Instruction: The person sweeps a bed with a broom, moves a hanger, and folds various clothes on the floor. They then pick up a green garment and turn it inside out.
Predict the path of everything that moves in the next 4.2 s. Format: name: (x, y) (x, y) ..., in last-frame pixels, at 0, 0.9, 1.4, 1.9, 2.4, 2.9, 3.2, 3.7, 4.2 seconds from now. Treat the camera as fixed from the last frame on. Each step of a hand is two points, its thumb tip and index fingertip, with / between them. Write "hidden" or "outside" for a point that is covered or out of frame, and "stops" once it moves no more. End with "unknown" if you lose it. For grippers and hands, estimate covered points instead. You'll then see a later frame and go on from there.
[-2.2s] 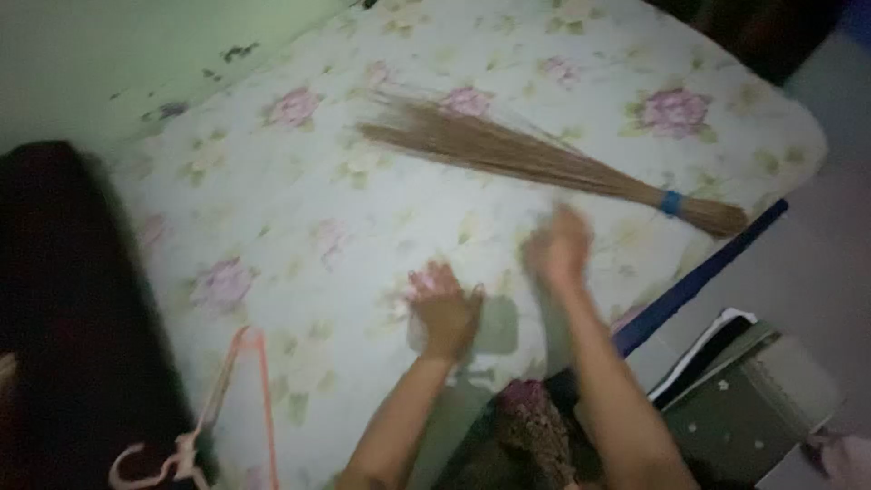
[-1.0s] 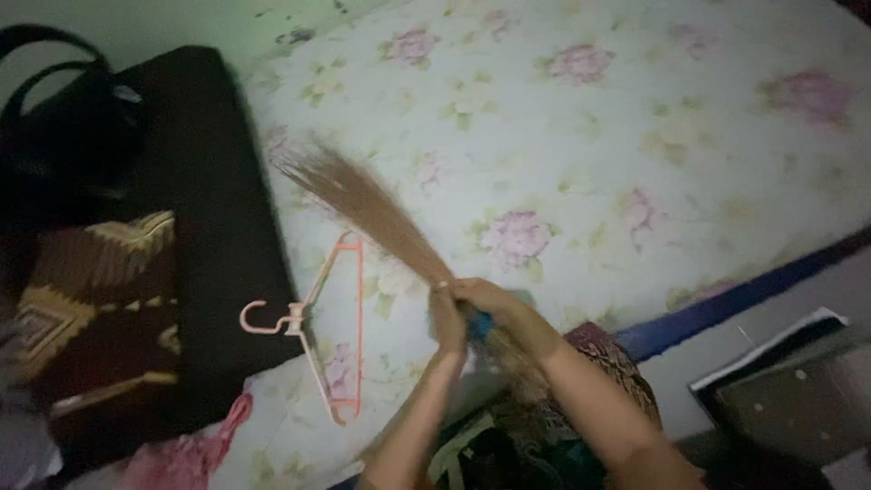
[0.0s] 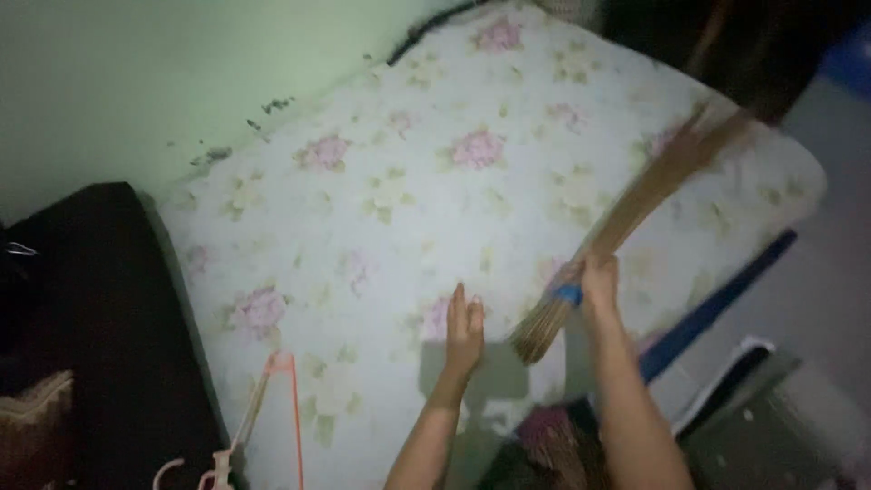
stick broom with blue band: (626, 220) (503, 192) (601, 242) (623, 260) (486, 267) (418, 296) (382, 440) (369, 388) (400, 361)
pink plastic hanger: (265, 442) (265, 442) (265, 442) (265, 442) (265, 442) (301, 455) (144, 470) (178, 454) (262, 431)
left hand: (477, 299)/(461, 284) (432, 284)/(398, 268) (576, 300)/(555, 266) (578, 319)/(576, 284) (460, 334)/(462, 320) (314, 463)/(303, 477) (237, 466)/(254, 450) (232, 468)/(251, 449) (289, 434)/(269, 436)
right hand: (590, 244)/(579, 260) (517, 220)/(517, 225) (613, 273)/(606, 278) (617, 311)/(625, 306) (501, 315)/(503, 312) (435, 351)/(449, 322) (404, 425)/(396, 408) (409, 404)/(405, 405) (439, 390)/(436, 379)

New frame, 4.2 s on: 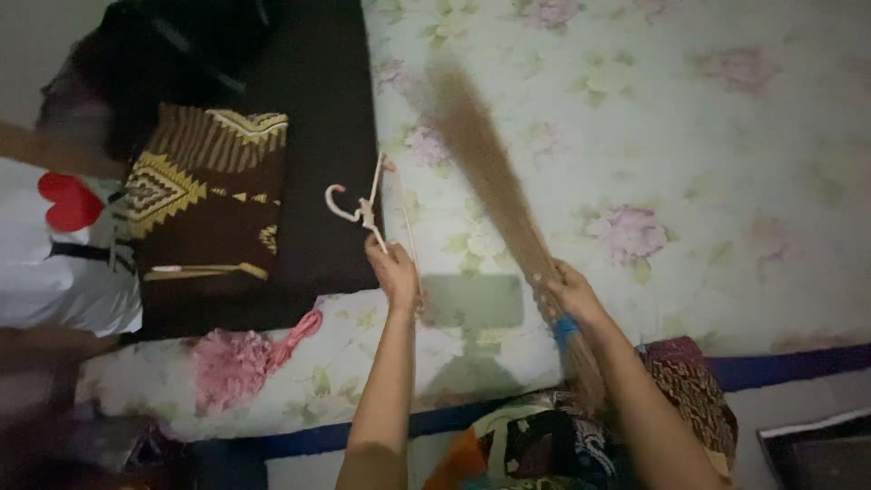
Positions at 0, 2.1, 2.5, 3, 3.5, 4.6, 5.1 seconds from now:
stick broom with blue band: (520, 231) (750, 136) outside outside (860, 287) (639, 243) (822, 264)
pink plastic hanger: (385, 225) (456, 254) stops
left hand: (393, 242)/(374, 236) (656, 228)/(653, 188) (719, 226)/(701, 177) (692, 232)/(684, 194) (644, 268)/(638, 246) (623, 294)/(613, 257) (674, 308)/(683, 294)
right hand: (541, 276)/(539, 265) (723, 179)/(719, 175) (864, 144)/(852, 142) outside/(870, 321) (775, 296)/(776, 290) (650, 286)/(662, 275) (770, 298)/(753, 292)

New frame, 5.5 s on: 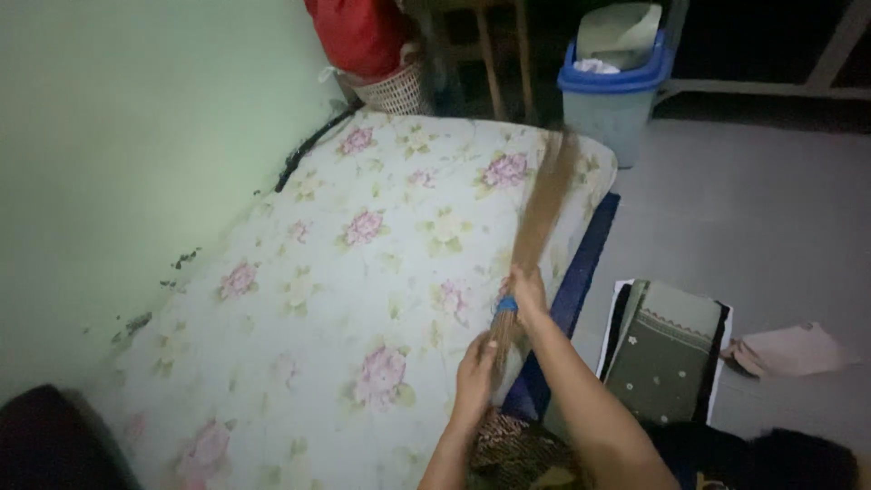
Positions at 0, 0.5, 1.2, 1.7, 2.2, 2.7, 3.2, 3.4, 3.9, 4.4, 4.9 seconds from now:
stick broom with blue band: (531, 245) (490, 256) (346, 370) (299, 458) (237, 447) outside outside stops
pink plastic hanger: outside outside outside outside outside outside (269, 458) (304, 403) (510, 237) (602, 252) (409, 277)
left hand: (497, 348)/(485, 334) (481, 373)/(458, 351) (381, 399)/(342, 398) outside outside outside (312, 489)/(320, 469) (329, 452)/(338, 433) (495, 325)/(501, 314) (578, 321)/(580, 311) (485, 283)/(443, 267)
right hand: (508, 268)/(508, 268) (501, 266)/(501, 270) (386, 419)/(385, 404) outside/(342, 464) outside/(287, 481) outside (340, 456)/(342, 447) (367, 438)/(365, 450) (521, 315)/(514, 313) (597, 308)/(590, 303) (455, 330)/(457, 317)

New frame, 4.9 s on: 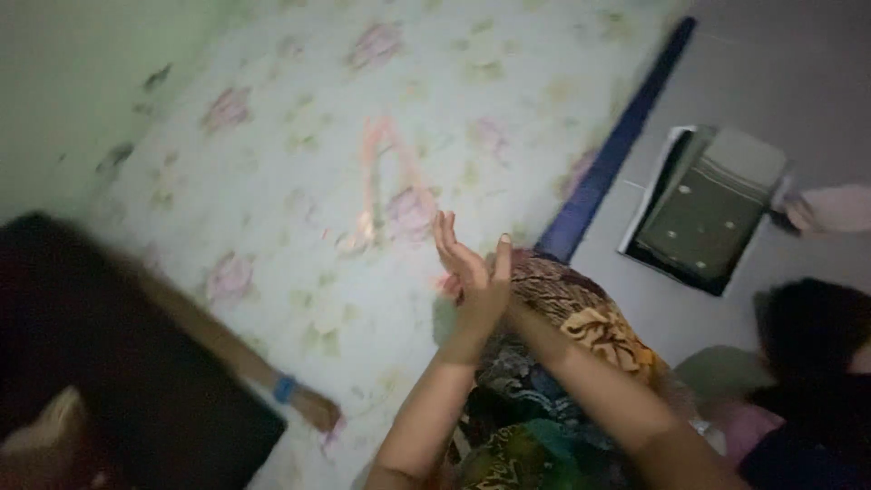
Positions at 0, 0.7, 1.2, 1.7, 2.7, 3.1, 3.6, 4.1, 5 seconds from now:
pink plastic hanger: (395, 204) (311, 331) stops
folded green patterned cloth: (710, 204) (710, 204) (706, 175) (698, 185) (634, 176) (395, 216) (362, 297) (385, 270) (385, 270)
bundle of black and yellow garments: (814, 327) (814, 327) (814, 327) (814, 327) (814, 327) (814, 327) (814, 327) (814, 327) (711, 333)
left hand: (500, 244)/(442, 221) (589, 219)/(569, 194) (635, 229)/(622, 218) (630, 224)/(619, 228) (548, 155)/(595, 155) (380, 243)/(382, 230) (328, 273)/(274, 278) (606, 247)/(586, 204) (712, 311)/(708, 301)
right hand: (453, 278)/(454, 260) (664, 223)/(673, 218) (692, 251)/(704, 261) (672, 237)/(682, 252) (667, 173)/(666, 153) (459, 234)/(452, 198) (409, 278)/(414, 263) (641, 233)/(645, 222) (736, 313)/(754, 317)

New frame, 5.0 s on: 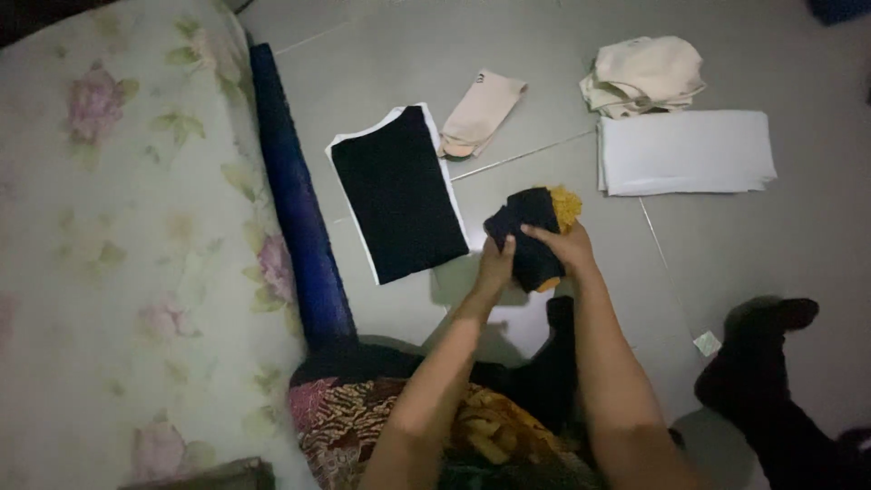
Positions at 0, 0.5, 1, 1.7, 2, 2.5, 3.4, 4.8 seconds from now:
bundle of black and yellow garments: (533, 237) (449, 201) (271, 337) (243, 464) stops
stack of cream garments: (644, 75) (644, 75) (644, 75) (644, 75) (644, 75) (644, 75) (615, 64) (605, 127)
left hand: (513, 234)/(506, 223) (433, 233)/(416, 221) (174, 428)/(104, 473) (246, 386)/(171, 405) (414, 270)/(365, 245) (577, 192)/(551, 166) (588, 76)/(581, 68) (576, 132)/(571, 138)
right hand: (524, 229)/(540, 212) (437, 219)/(443, 190) (214, 394)/(225, 367) (245, 365)/(232, 342) (420, 202)/(416, 195) (608, 156)/(611, 150) (616, 63)/(628, 61) (616, 127)/(640, 114)

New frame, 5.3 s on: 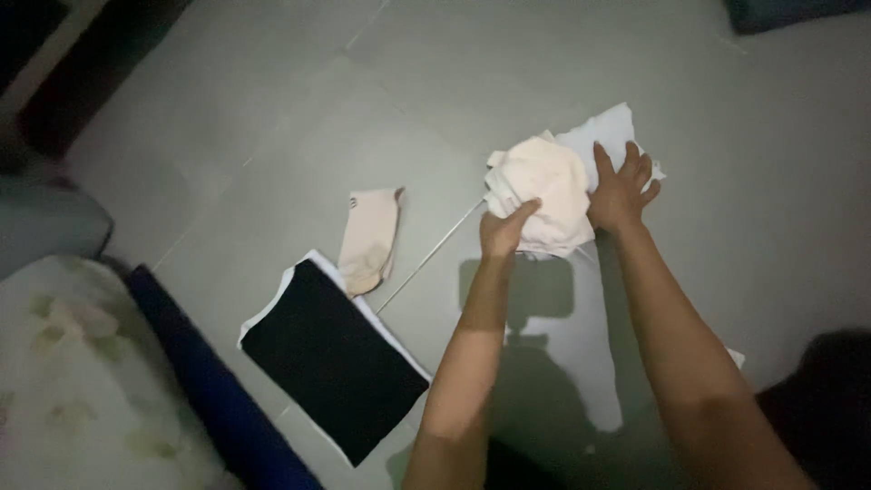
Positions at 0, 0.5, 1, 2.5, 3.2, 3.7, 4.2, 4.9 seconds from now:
stack of cream garments: (539, 191) (449, 268) (465, 279) (427, 279) (428, 302) (268, 475) outside outside
folded white cloth: (596, 157) (481, 226) (478, 250) (385, 235) (412, 285) (330, 489) outside outside
folded beige socks: (370, 238) (370, 238) (368, 239) (482, 238) (431, 300) (284, 484) outside outside
left hand: (531, 202)/(504, 201) (449, 281)/(434, 273) (444, 303)/(409, 309) (433, 286)/(443, 288) (422, 311)/(406, 313) outside/(240, 486) outside outside
right hand: (583, 196)/(601, 146) (475, 235)/(487, 191) (367, 263)/(398, 211) (489, 244)/(509, 203) (450, 296)/(458, 247) (323, 452)/(312, 394) outside outside

